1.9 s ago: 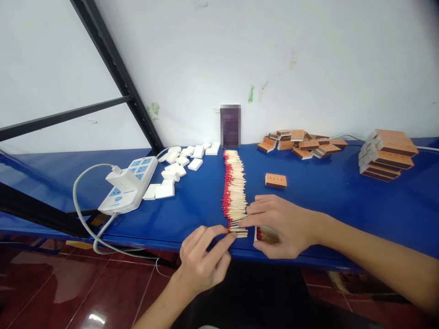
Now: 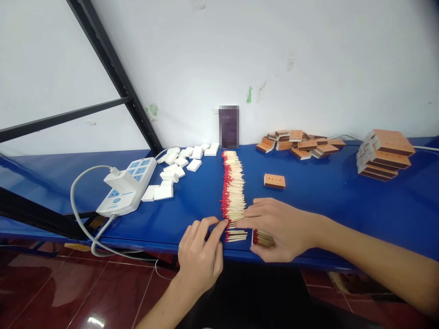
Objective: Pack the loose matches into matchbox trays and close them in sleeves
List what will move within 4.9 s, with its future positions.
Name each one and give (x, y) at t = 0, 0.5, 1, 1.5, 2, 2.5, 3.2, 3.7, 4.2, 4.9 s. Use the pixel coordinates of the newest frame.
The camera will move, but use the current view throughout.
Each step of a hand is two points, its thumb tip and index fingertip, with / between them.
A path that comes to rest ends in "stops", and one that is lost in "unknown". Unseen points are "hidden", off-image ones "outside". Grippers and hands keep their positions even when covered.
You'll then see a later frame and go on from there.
left hand: (214, 236)/(227, 221) (216, 235)/(227, 221) (215, 236)/(227, 224) (217, 236)/(228, 222) (216, 237)/(227, 222) (217, 236)/(228, 223) (217, 237)/(230, 221) (218, 236)/(230, 225) (226, 238)/(230, 229) (226, 235)/(230, 234)
right hand: (253, 250)/(235, 233) (253, 249)/(235, 235) (254, 257)/(245, 249) (254, 253)/(243, 246) (254, 250)/(237, 240) (253, 249)/(233, 234) (251, 244)/(240, 233) (258, 242)/(247, 225) (250, 243)/(244, 230) (239, 235)/(248, 235)

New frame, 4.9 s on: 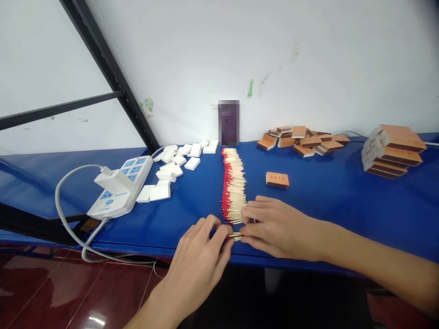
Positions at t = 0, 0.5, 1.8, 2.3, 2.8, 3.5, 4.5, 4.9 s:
small bunch of red-tipped matches: (235, 236) (235, 237) (265, 224) (268, 227) (266, 229) (267, 230) (269, 231) hidden
left hand: (228, 239)/(232, 238) (227, 239)/(227, 242) (250, 229)/(249, 233) (259, 231)/(253, 235) (261, 244)/(261, 236) (254, 249)/(260, 250) (261, 255)/(268, 231) (258, 254)/(266, 239)
right hand: (242, 239)/(252, 239) (242, 239)/(251, 242) (274, 227)/(282, 232) (278, 233)/(285, 237) (279, 233)/(284, 240) (273, 227)/(272, 228) (267, 220)/(265, 228) (267, 223)/(264, 229)

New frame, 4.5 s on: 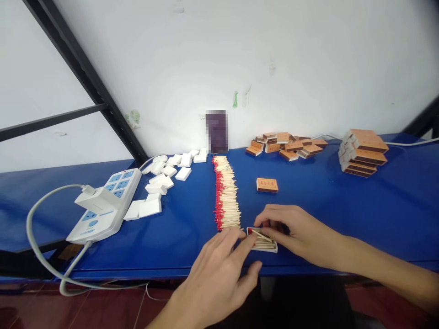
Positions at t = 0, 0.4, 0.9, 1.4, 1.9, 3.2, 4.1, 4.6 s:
left hand: (256, 265)/(261, 239) (253, 264)/(260, 247) (248, 264)/(256, 247) (221, 253)/(229, 237) (222, 254)/(228, 240) (221, 253)/(224, 236) (221, 251)/(222, 234) (221, 253)/(223, 237)
right hand: (259, 228)/(258, 236) (259, 231)/(258, 237) (258, 231)/(258, 238) (256, 233)/(259, 240) (248, 223)/(252, 230) (255, 261)/(230, 233) stops

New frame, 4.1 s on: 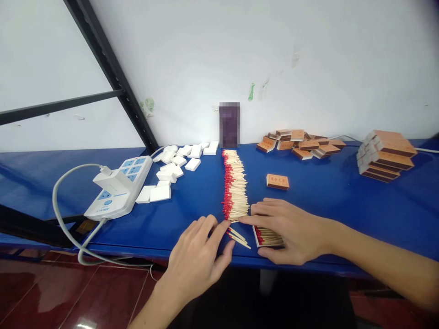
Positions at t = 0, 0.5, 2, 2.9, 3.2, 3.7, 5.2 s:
small bunch of red-tipped matches: (239, 239) (239, 238) (233, 240) (230, 235) (225, 232) (225, 231) (268, 236)
left hand: (228, 239)/(230, 223) (228, 241)/(231, 227) (228, 241)/(231, 237) (222, 237)/(220, 247) (222, 234)/(218, 244) (218, 238)/(218, 242) (256, 253)/(271, 242)
right hand: (260, 252)/(238, 222) (261, 252)/(237, 223) (238, 244)/(240, 244) (241, 236)/(241, 240) (236, 234)/(239, 238) (239, 234)/(238, 237) (270, 241)/(266, 237)

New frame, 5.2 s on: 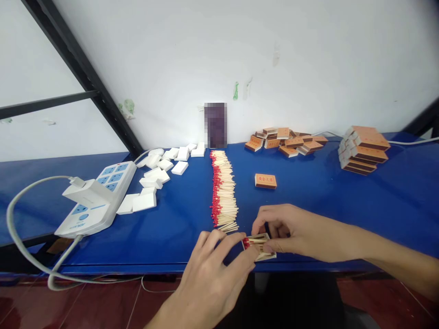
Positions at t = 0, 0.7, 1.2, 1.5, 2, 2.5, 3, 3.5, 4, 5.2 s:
orange matchbox sleeve: (265, 181) (265, 181) (265, 181) (265, 181) (265, 181) (265, 181) (284, 247) (274, 243) (263, 289) (384, 132)
left hand: (245, 260)/(261, 247) (246, 262)/(254, 253) (238, 261)/(253, 261) (247, 262)/(255, 255) (242, 263)/(255, 259) (247, 266)/(253, 242) (244, 262)/(247, 239) (245, 266)/(250, 245) (272, 320)/(256, 252) (158, 246)/(162, 271)
right hand: (259, 246)/(256, 241) (257, 242)/(253, 241) (257, 241)/(256, 244) (259, 244)/(257, 246) (258, 250)/(255, 245) (268, 189)/(266, 174) (294, 260)/(284, 241) (278, 258)/(264, 239) (275, 302)/(249, 278) (375, 153)/(369, 145)

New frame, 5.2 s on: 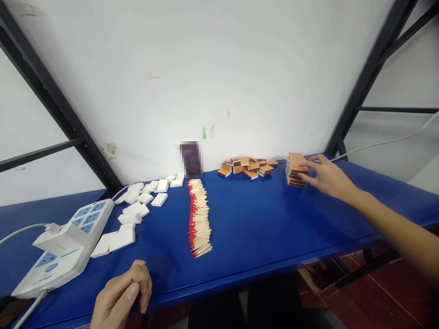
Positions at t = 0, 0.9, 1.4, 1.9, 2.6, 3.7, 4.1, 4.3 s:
empty white matchbox tray: (159, 199) (159, 199) (165, 206) (164, 243) (208, 273) (211, 273) (212, 279) (211, 284)
orange matchbox sleeve: (250, 174) (250, 174) (250, 182) (251, 190) (254, 205) stops
left hand: (138, 277)/(140, 305) (156, 228)/(154, 223) (169, 214)/(171, 212) (169, 248)/(177, 228) (202, 283)/(200, 256) (199, 285)/(200, 262) (204, 296)/(199, 272) (205, 307)/(195, 282)
right hand: (300, 174)/(298, 168) (281, 188)/(266, 179) (256, 192)/(252, 186) (241, 217)/(234, 215) (218, 247)/(216, 252) (209, 242)/(207, 242) (210, 241)/(211, 243) (213, 246)/(215, 249)

